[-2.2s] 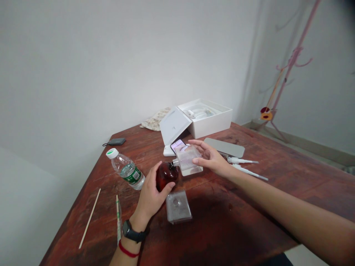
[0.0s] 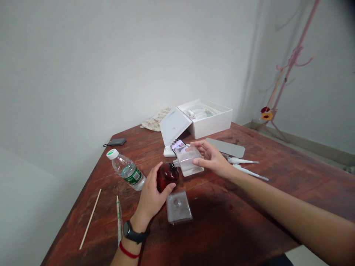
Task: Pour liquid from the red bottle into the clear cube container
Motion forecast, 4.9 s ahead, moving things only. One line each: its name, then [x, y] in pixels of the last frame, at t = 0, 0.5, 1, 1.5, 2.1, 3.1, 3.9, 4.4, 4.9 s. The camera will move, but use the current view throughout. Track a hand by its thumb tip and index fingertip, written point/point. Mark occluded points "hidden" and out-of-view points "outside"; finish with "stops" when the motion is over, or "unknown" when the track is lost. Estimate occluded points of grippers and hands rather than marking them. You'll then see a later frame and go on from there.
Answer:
left hand: [173, 181]/[163, 163] [173, 182]/[163, 163] [173, 182]/[163, 163] [173, 182]/[163, 163] [175, 184]/[165, 164] [177, 185]/[165, 165] stops

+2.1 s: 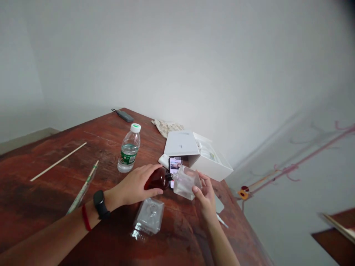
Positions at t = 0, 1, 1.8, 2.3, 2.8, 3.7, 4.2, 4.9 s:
clear cube container: [187, 183] [187, 182] [188, 183] [188, 183] [189, 183] [189, 174] [187, 172] [189, 175]
right hand: [193, 185]/[195, 175] [192, 187]/[197, 174] [193, 187]/[197, 173] [193, 187]/[197, 173] [193, 187]/[196, 173] [195, 178]/[195, 163] [194, 174]/[193, 161] [194, 177]/[195, 162]

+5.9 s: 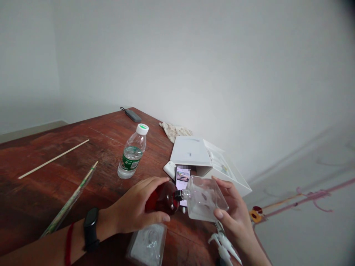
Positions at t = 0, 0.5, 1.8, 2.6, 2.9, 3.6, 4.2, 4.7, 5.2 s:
right hand: [214, 208]/[212, 181] [213, 211]/[213, 181] [211, 214]/[213, 182] [210, 213]/[214, 181] [212, 215]/[215, 181] [209, 212]/[214, 179] [209, 213]/[213, 177] stops

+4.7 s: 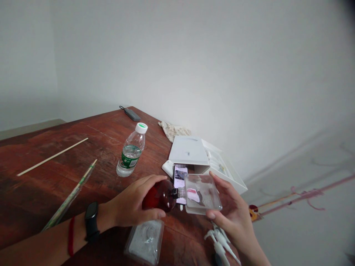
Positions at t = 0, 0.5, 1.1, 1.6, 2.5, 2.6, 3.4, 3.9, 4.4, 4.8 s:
round dark red bottle: [160, 197] [160, 197] [156, 195] [154, 192] [151, 192] [152, 191] [150, 189] [149, 188] [147, 186] [146, 186]
clear cube container: [201, 194] [201, 192] [196, 189] [190, 185] [182, 180] [182, 179] [174, 174] [171, 173] [167, 170] [166, 169]
left hand: [161, 215]/[167, 182] [162, 215]/[168, 180] [157, 212]/[165, 179] [155, 211]/[161, 180] [153, 211]/[162, 177] [154, 210]/[162, 177] [153, 207]/[159, 176] [153, 204]/[159, 174] [154, 197]/[160, 169] [155, 196]/[159, 171]
right hand: [203, 209]/[208, 175] [202, 210]/[208, 174] [199, 207]/[203, 170] [194, 201]/[198, 165] [186, 196]/[189, 161] [185, 195]/[187, 160] [176, 188]/[178, 156] [172, 185]/[175, 154] [166, 180]/[169, 152] [165, 179]/[167, 153]

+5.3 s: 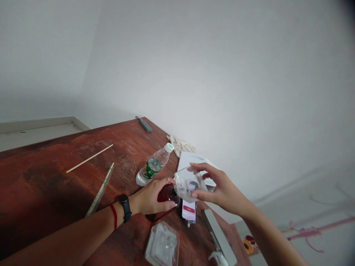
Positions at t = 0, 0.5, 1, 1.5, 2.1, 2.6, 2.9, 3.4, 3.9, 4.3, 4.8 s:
round dark red bottle: [166, 197] [165, 197] [164, 199] [166, 200] [168, 196] [167, 187] [166, 187] [169, 188] [174, 191] [177, 192] [177, 192]
clear cube container: [189, 184] [188, 182] [194, 194] [193, 210] [191, 215] [188, 215] [188, 215] [189, 217] [187, 218] stops
left hand: [175, 206]/[177, 186] [174, 203]/[177, 186] [173, 203]/[177, 186] [173, 198]/[175, 184] [176, 194]/[173, 179] [175, 189]/[170, 171] [174, 186]/[171, 170] [173, 188]/[177, 169] [177, 191]/[184, 180] [178, 195]/[184, 201] [179, 206]/[184, 217]
right hand: [190, 192]/[188, 168] [189, 190]/[187, 167] [198, 202]/[203, 177] [189, 219]/[195, 198] [175, 225]/[187, 207] [173, 223]/[185, 203] [174, 226]/[185, 200] [174, 227]/[186, 206] [175, 227]/[185, 204] stops

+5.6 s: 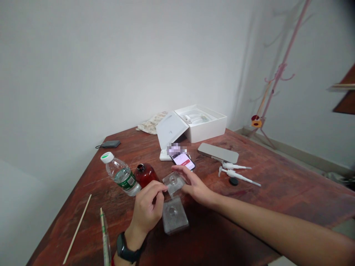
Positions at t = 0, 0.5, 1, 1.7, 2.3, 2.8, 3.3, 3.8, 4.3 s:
left hand: [160, 190]/[169, 194] [162, 189]/[170, 193] [177, 207]/[171, 195] outside/[220, 226] [210, 240]/[207, 215] unknown
right hand: [180, 191]/[172, 170] [177, 178]/[179, 182] [176, 194]/[183, 201] [183, 265]/[162, 216] [175, 248]/[164, 234] [171, 245]/[161, 203] [173, 226]/[153, 209] [172, 234]/[161, 200] [169, 255]/[156, 224]

